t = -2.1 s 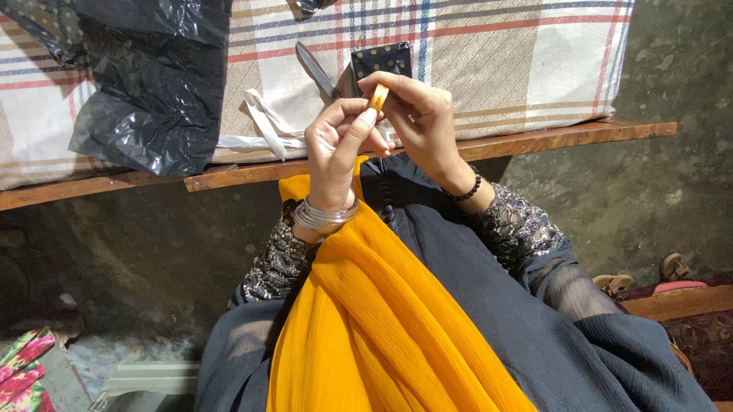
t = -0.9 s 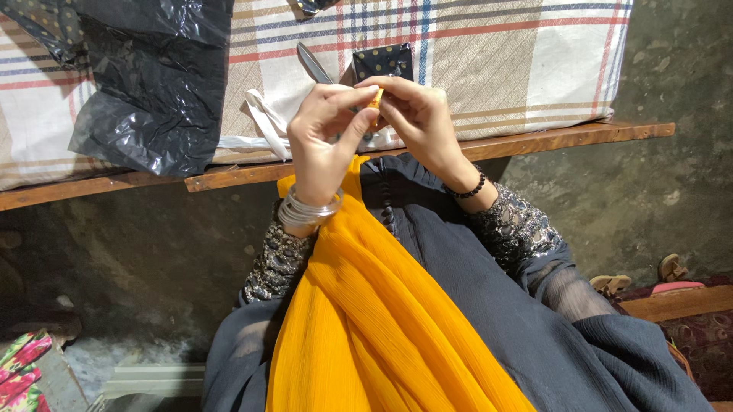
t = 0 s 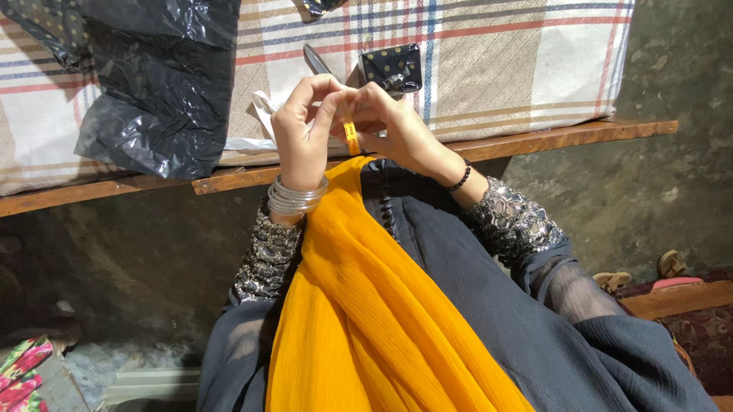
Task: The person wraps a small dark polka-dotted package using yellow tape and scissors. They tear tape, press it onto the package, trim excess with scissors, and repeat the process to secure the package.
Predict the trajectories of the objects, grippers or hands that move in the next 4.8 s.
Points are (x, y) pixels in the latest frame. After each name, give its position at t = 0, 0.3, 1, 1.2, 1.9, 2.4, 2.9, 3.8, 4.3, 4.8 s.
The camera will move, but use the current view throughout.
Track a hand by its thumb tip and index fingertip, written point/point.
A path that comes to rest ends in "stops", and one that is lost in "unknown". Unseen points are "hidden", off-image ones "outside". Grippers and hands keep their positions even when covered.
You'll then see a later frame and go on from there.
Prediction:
small yellow tape roll: (352, 137) (336, 98) (328, 83) (334, 82) (276, 56) (271, 66) (278, 78) (269, 49) (276, 77) (271, 76)
teal-handled scissors: (322, 69) (322, 69) (322, 69) (322, 83) hidden (312, 115) (275, 119) (302, 118) (314, 126) (334, 120)
left hand: (340, 92)/(342, 88) (316, 72)/(315, 69) (314, 75)/(323, 75) (315, 75)/(325, 74) (268, 54)/(263, 23) (266, 76)/(243, 2) (278, 93)/(249, 8) (274, 82)/(271, 74) (278, 109)/(278, 99) (268, 69)/(266, 63)
right hand: (351, 136)/(352, 108) (362, 123)/(360, 107) (364, 140)/(374, 119) (365, 140)/(376, 121) (369, 134)/(379, 144) (426, 117)/(406, 164) (417, 121)/(404, 169) (415, 107)/(406, 162) (404, 117)/(401, 168) (403, 113)/(397, 166)

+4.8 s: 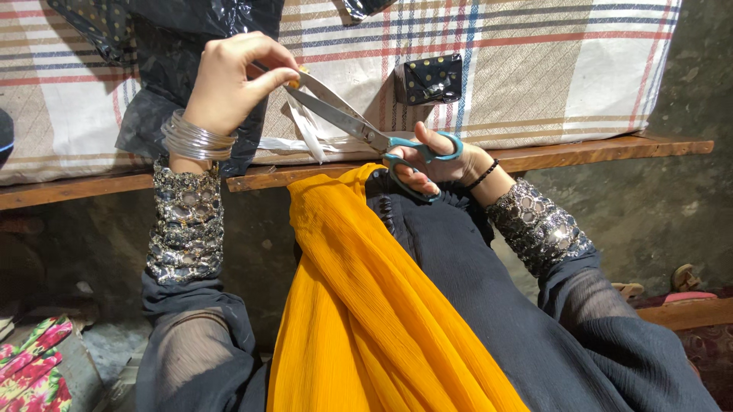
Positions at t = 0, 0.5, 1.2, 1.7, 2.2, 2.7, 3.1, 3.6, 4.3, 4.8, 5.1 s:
small yellow tape roll: (297, 78) (292, 67) hidden hidden (376, 89) (376, 89) (376, 89) (376, 89) hidden hidden hidden
teal-handled scissors: (369, 134) (369, 130) (367, 122) (371, 117) (367, 114) (374, 101) stops
black polka-dotted package: (431, 79) (431, 79) (431, 79) (431, 79) (431, 79) (431, 79) (431, 79) (431, 79) (433, 72) (438, 67) (441, 65)
left hand: (295, 71)/(292, 65) (291, 66)/(289, 60) (299, 63)/(304, 58) (305, 55)/(311, 57) (315, 85)/(321, 91) (317, 81)/(324, 89) (338, 81)/(334, 86) (358, 93)/(350, 86) (421, 93)/(422, 83) (425, 68)/(415, 58) (426, 58)/(421, 53)
right hand: (423, 121)/(414, 173) (425, 113)/(409, 166) (416, 111)/(413, 159) (406, 112)/(407, 154) (372, 123)/(381, 146) (375, 132)/(381, 122) (378, 72)/(361, 108) (400, 88)/(394, 92) (477, 89)/(477, 79) (462, 90)/(461, 83) (444, 97)/(443, 84)

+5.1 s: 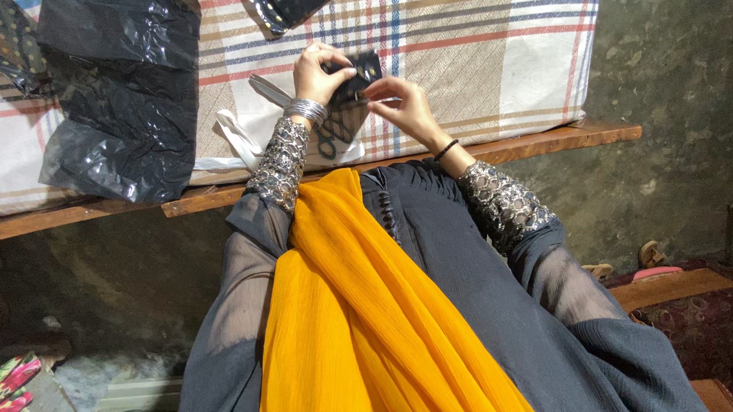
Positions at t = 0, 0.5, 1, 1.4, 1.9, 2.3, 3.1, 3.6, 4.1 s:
black polka-dotted package: (355, 77) (355, 88) (358, 88) (360, 94) stops
left hand: (351, 68)/(345, 63) (353, 99)/(349, 64) (362, 97)/(350, 70) (356, 82)/(349, 73) (355, 80)/(350, 74) (356, 79)/(350, 73) (349, 93)/(350, 74) (345, 92)/(348, 73) (343, 92)/(347, 73)
right hand: (371, 106)/(369, 93) (374, 105)/(373, 90) (390, 89)/(397, 72) (374, 99)/(372, 89) (358, 92)/(362, 87) (354, 90)/(360, 86) (356, 88)/(361, 85) (360, 85)/(369, 74) (363, 77)/(369, 73)

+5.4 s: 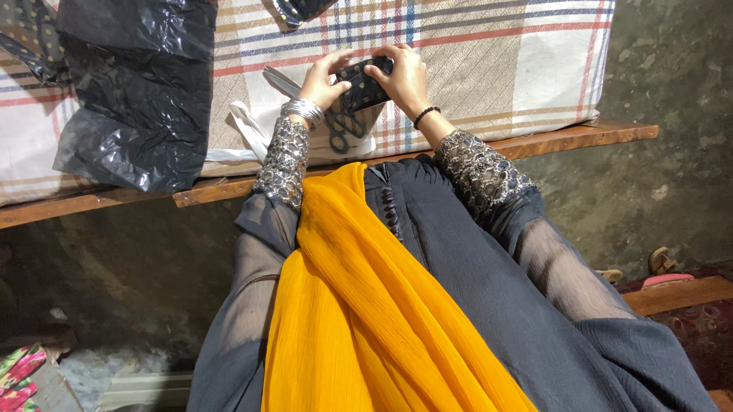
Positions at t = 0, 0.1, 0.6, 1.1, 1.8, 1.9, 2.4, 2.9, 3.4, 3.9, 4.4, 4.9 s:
left hand: (350, 86)/(353, 51) (350, 88)/(348, 48) (355, 87)/(343, 67) (353, 82)/(347, 73) (361, 71)/(359, 63) (360, 71)/(360, 65) (359, 69)/(362, 66) (349, 65)/(345, 57) (360, 67)/(358, 63) (353, 67)/(359, 63) (350, 71)/(353, 69) (343, 70)/(343, 66)
right hand: (368, 70)/(378, 55) (370, 67)/(379, 55) (381, 76)/(381, 70) (380, 102)/(364, 81) stops

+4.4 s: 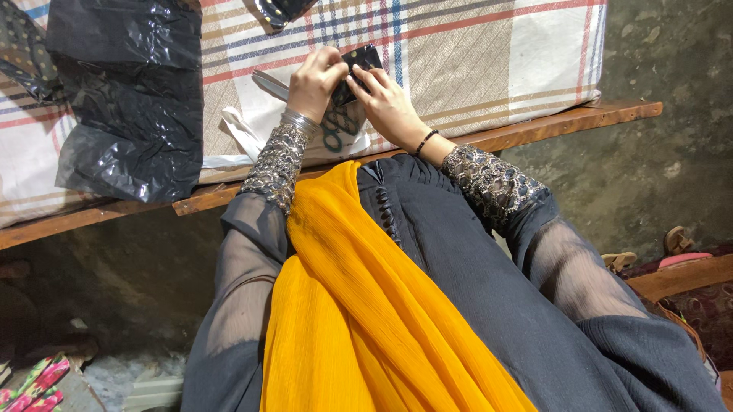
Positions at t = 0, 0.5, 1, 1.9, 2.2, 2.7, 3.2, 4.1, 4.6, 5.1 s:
right hand: (371, 102)/(352, 74) (371, 100)/(354, 74) (358, 97)/(352, 74) (356, 71)/(360, 67) (359, 71)/(361, 66) (357, 69)/(360, 66) (359, 64)/(363, 61) (351, 67)/(357, 65) stops

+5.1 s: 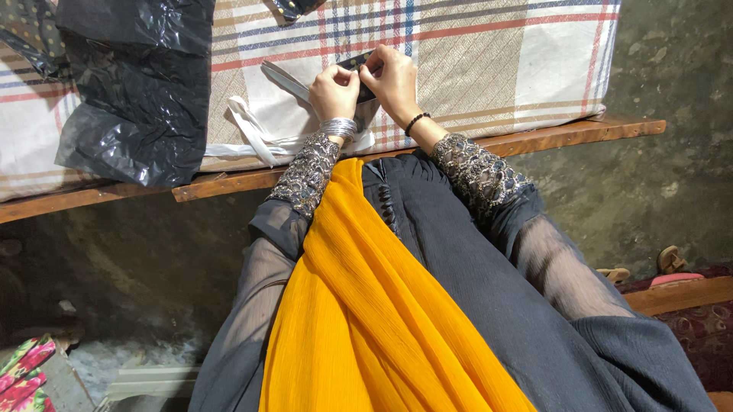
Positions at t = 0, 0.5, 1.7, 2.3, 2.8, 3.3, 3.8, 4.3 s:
left hand: (355, 70)/(351, 77) (356, 71)/(349, 77) (354, 71)/(335, 86) (351, 69)/(344, 65) (335, 61)/(337, 63) (356, 71)/(344, 66) (321, 61)/(338, 62) (353, 88)/(333, 67)
right hand: (362, 67)/(371, 66) (361, 67)/(372, 68) (364, 63)/(386, 47) (367, 66)/(382, 52) (377, 50)/(384, 48) (365, 68)/(383, 55) (404, 46)/(387, 57) (381, 88)/(390, 50)

